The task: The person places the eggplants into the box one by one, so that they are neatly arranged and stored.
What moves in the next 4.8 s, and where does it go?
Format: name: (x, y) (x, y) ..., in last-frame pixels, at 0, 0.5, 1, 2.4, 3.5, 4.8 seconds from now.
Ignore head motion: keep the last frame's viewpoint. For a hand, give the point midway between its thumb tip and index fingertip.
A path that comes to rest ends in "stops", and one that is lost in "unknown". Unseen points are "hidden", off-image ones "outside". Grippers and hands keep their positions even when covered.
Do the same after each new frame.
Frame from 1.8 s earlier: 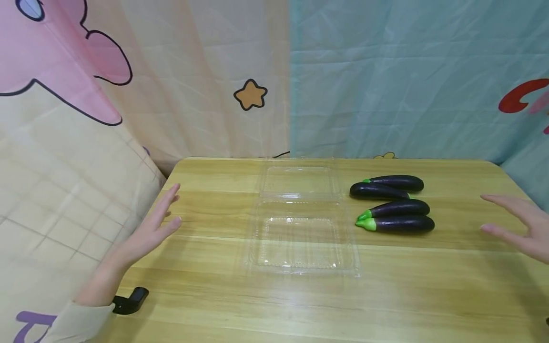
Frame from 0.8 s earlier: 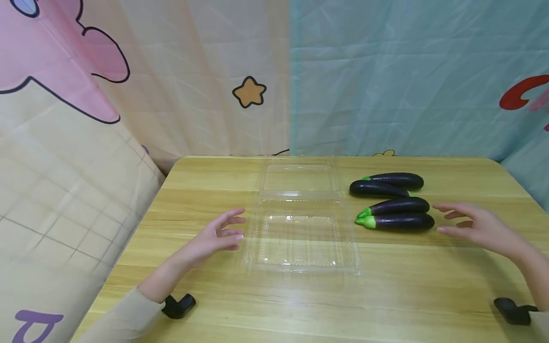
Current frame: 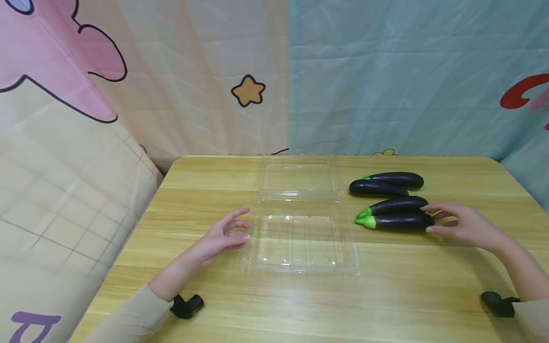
dark purple eggplant with light green stem: (398, 221) (398, 221) (398, 222) (398, 219) (394, 211) (350, 207)
right hand: (427, 221) (423, 223) (424, 224) (424, 221) (423, 213) (376, 207)

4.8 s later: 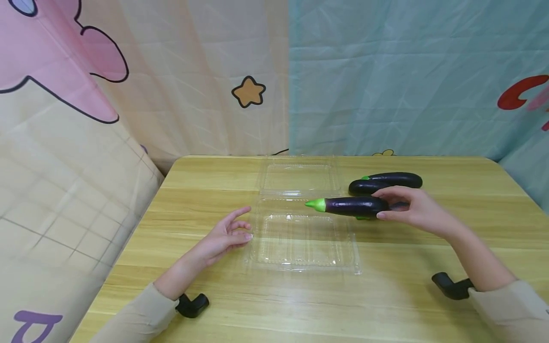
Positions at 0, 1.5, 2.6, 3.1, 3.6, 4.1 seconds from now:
dark purple eggplant with light green stem: (350, 207) (304, 212) (298, 219) stops
right hand: (376, 207) (324, 211) (315, 219) (316, 221) (315, 217) (321, 210)

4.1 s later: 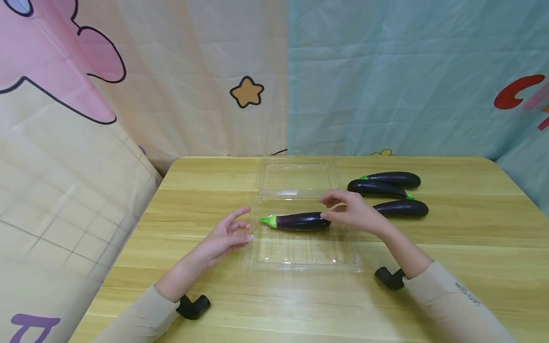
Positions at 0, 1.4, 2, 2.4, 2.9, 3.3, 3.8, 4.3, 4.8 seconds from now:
right hand: (320, 210) (370, 201) (403, 200) (411, 199) (417, 199) (415, 201) (415, 203) stops

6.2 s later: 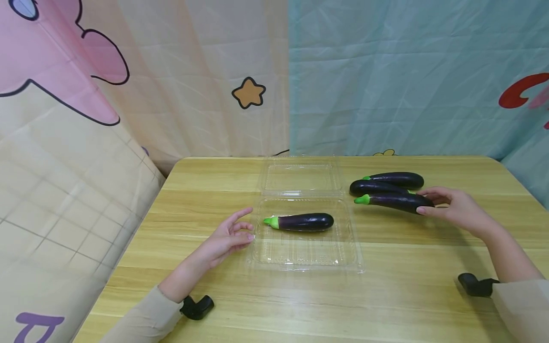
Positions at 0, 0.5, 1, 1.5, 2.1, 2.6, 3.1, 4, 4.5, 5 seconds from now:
dark purple eggplant with green stem: (395, 201) (391, 198) (384, 199) (374, 202) (361, 205) (350, 210) (341, 213) (323, 217) (314, 219) (307, 222)
right hand: (419, 202) (416, 200) (408, 200) (397, 204) (383, 207) (372, 210) (362, 214) (342, 215) (331, 218) (322, 222)

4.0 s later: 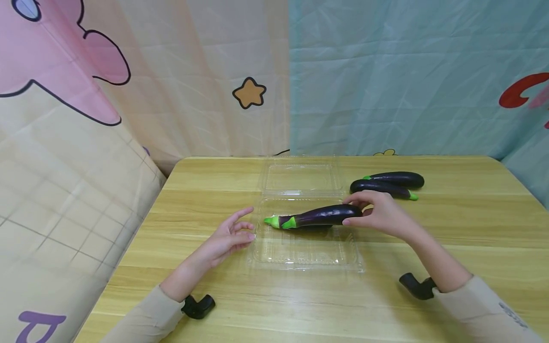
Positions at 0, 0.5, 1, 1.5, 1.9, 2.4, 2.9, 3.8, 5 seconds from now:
dark purple eggplant with green stem: (323, 216) (314, 219) (308, 222) (304, 226) (303, 230) stops
right hand: (343, 215) (331, 218) (323, 222) (319, 228) (317, 233) (317, 236) (317, 236) (322, 225) (362, 212)

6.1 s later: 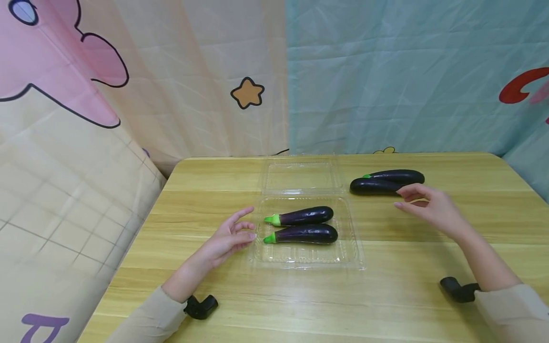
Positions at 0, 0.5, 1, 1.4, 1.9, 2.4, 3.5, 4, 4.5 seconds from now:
right hand: (397, 200) (405, 192) (405, 187) (402, 185) (399, 185) (395, 186) (393, 192) (392, 196) (391, 198)

